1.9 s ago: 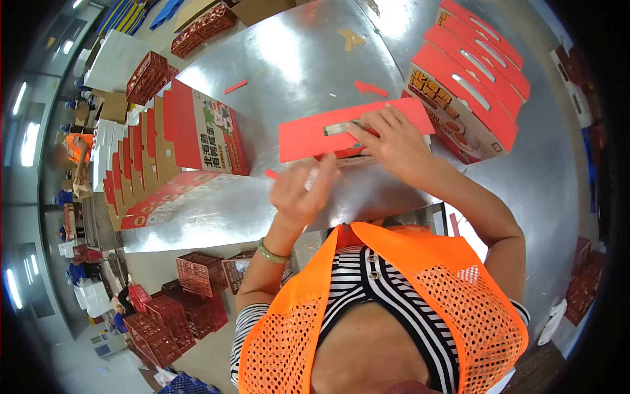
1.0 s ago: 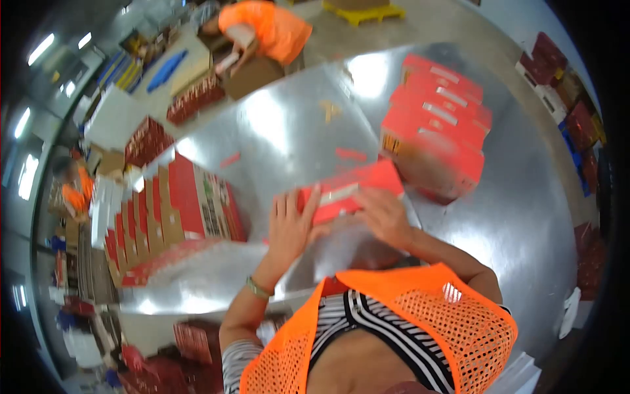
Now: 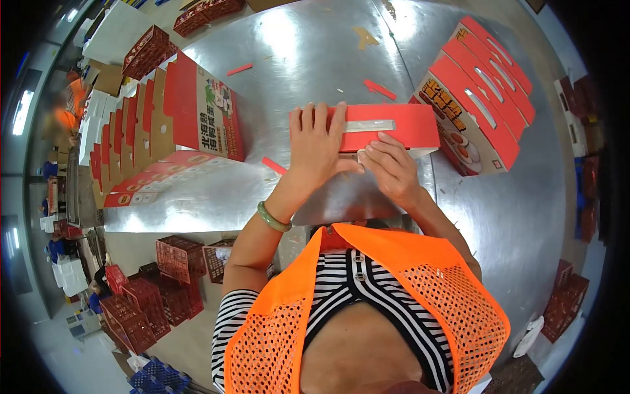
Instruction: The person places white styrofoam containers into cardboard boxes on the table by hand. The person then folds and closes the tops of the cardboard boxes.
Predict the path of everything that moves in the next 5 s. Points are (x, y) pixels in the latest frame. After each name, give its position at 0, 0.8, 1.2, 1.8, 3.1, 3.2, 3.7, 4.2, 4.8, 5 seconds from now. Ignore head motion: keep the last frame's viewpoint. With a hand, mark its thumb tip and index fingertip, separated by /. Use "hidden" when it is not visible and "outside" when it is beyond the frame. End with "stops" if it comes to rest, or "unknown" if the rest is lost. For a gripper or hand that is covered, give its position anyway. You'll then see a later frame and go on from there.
red printed cardboard gift box: (366, 130) (368, 127) (375, 130) (438, 144) (449, 148) stops
red printed cardboard gift box: (207, 113) (207, 113) (207, 113) (207, 113) (332, 140) (328, 143) (329, 142) (328, 140) (337, 136) (338, 137)
left hand: (362, 170)/(342, 105) (365, 170)/(349, 106) (370, 157)/(349, 105) (263, 153)/(236, 140) (268, 143)/(242, 128) (271, 146)/(249, 132) (310, 168)/(315, 159) (310, 200)/(308, 176) (333, 138)/(310, 106) (335, 144)/(320, 105)
right hand: (370, 166)/(364, 153) (368, 167)/(365, 155) (369, 150)/(362, 109) (422, 142)/(427, 113) (399, 132)/(404, 98) (388, 137)/(402, 106) (349, 164)/(348, 160) (366, 214)/(374, 204) (313, 94)/(301, 90) (327, 86)/(329, 83)

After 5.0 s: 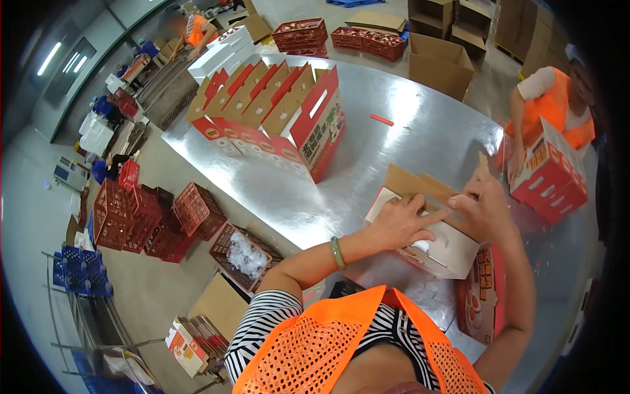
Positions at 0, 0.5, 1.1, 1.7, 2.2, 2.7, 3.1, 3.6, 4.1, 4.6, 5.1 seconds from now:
red printed cardboard gift box: (425, 231) (421, 232) (423, 236) (424, 234) (421, 233) (424, 235) (428, 232) (425, 234) (426, 232) (474, 268) (487, 271)
left hand: (430, 237)/(443, 205) (413, 251)/(425, 239) (424, 263)/(445, 237) (400, 264)/(412, 252) (391, 233)/(414, 219) (397, 252)/(414, 221) (414, 243)/(425, 214) (412, 252)/(427, 212) (422, 257)/(425, 208) (360, 199)/(349, 172) (290, 170)/(279, 156)
right hand: (461, 198)/(461, 196) (448, 237)/(447, 215) (454, 237)/(447, 218) (437, 259)/(440, 237) (440, 259)/(438, 237) (431, 263)/(438, 238) (426, 248)/(429, 235) (419, 257)/(420, 247) (426, 256)/(439, 218) (475, 286)/(501, 264) (411, 203)/(429, 191)

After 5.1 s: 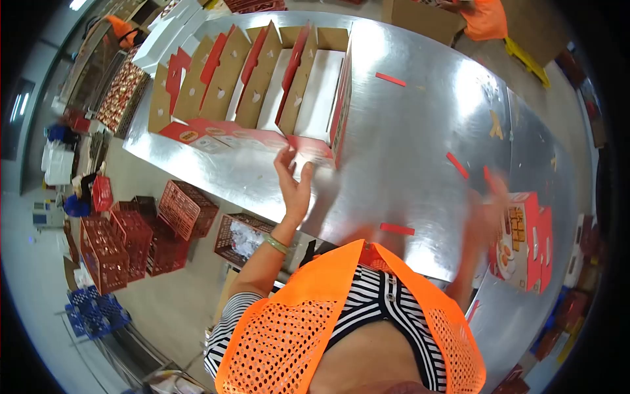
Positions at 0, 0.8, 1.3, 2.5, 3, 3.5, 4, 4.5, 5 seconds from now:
red printed cardboard gift box: (320, 98) (435, 176) (427, 173) (440, 171) (436, 179) stops
left hand: (310, 165)/(288, 148) (387, 167)/(391, 146) (414, 184)/(422, 175) (447, 202)/(449, 172) (437, 197)/(448, 185) (432, 205)/(439, 192) (427, 214)/(441, 199) (418, 190)/(435, 167) (415, 194)/(435, 167)
right hand: (462, 195)/(475, 178) (487, 229)/(492, 208) (456, 218)/(467, 205) (476, 148)/(471, 137) (477, 171)/(468, 167) (452, 204)/(459, 175) (451, 204)/(452, 184) (451, 209)/(451, 199) (458, 214)/(463, 195)

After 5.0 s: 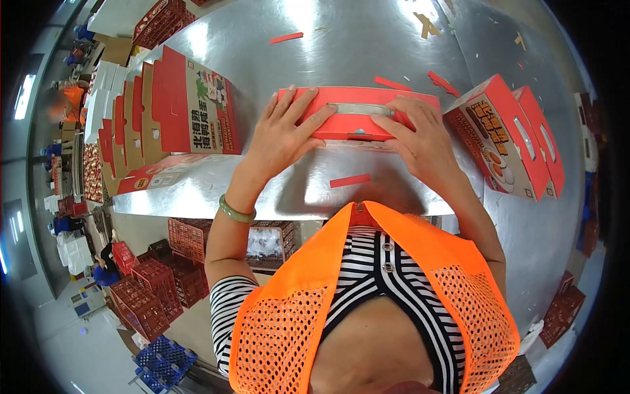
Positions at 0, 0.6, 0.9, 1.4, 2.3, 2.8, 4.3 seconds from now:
red printed cardboard gift box: (358, 116) (359, 115) (362, 118) (354, 119) (452, 151) (506, 117) (511, 107)
red printed cardboard gift box: (200, 108) (200, 108) (200, 108) (200, 108) (200, 108) (200, 108) (322, 113)
left hand: (325, 144)/(332, 104) (332, 149)/(342, 108) (341, 150)/(345, 95) (346, 145)/(336, 84) (393, 164)/(417, 122) (377, 166)/(389, 132) (249, 115)/(249, 111)
right hand: (390, 143)/(381, 119) (394, 145)/(378, 123) (388, 151)/(378, 123) (367, 148)/(361, 132) (442, 172)/(457, 134) (518, 131)/(530, 101) (375, 151)/(377, 129)

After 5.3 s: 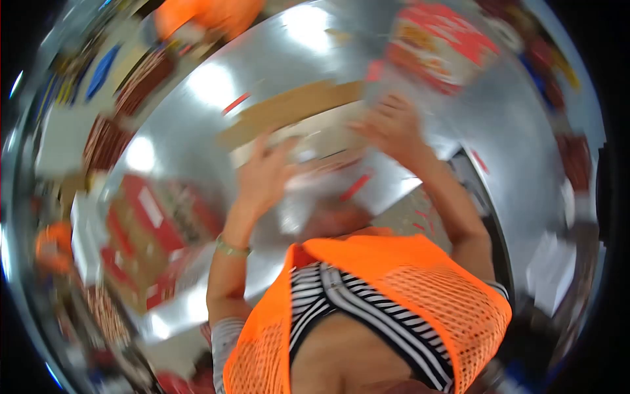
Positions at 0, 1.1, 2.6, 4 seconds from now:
left hand: (288, 166)/(289, 148) (300, 159)/(309, 141) (306, 182)/(310, 163) (307, 171)/(281, 125)
right hand: (349, 135)/(352, 125) (327, 120)/(310, 124) (321, 161)/(301, 139) (315, 162)/(305, 149)

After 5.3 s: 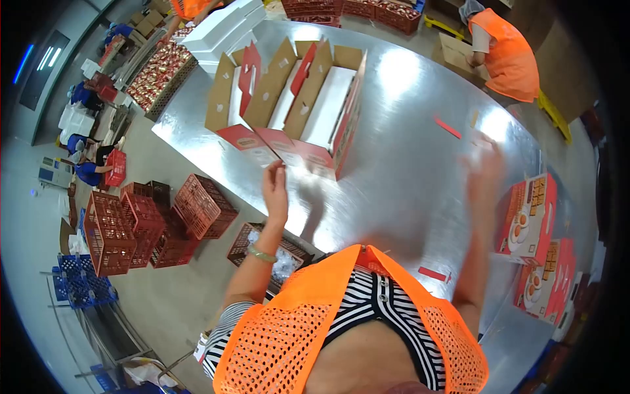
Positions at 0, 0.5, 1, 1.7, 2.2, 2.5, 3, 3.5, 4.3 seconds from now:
red printed cardboard gift box: (327, 110) (377, 138) (421, 183) (421, 187) (425, 186) (426, 183) (427, 184) (420, 193) (419, 191)
left hand: (286, 168)/(282, 160) (324, 165)/(319, 148) (378, 149)/(382, 147) (406, 190)/(418, 186) (408, 213)/(419, 188) (441, 178)/(453, 147) (434, 172)/(455, 151) (421, 190)/(435, 182) (410, 196)/(419, 194)
right hand: (465, 168)/(481, 150) (424, 194)/(420, 192) (446, 242)/(465, 215) (431, 223)/(436, 217) (431, 237)/(434, 235) (459, 151)/(466, 140) (475, 165)/(487, 169) (454, 190)/(451, 181) (471, 241)/(489, 228)

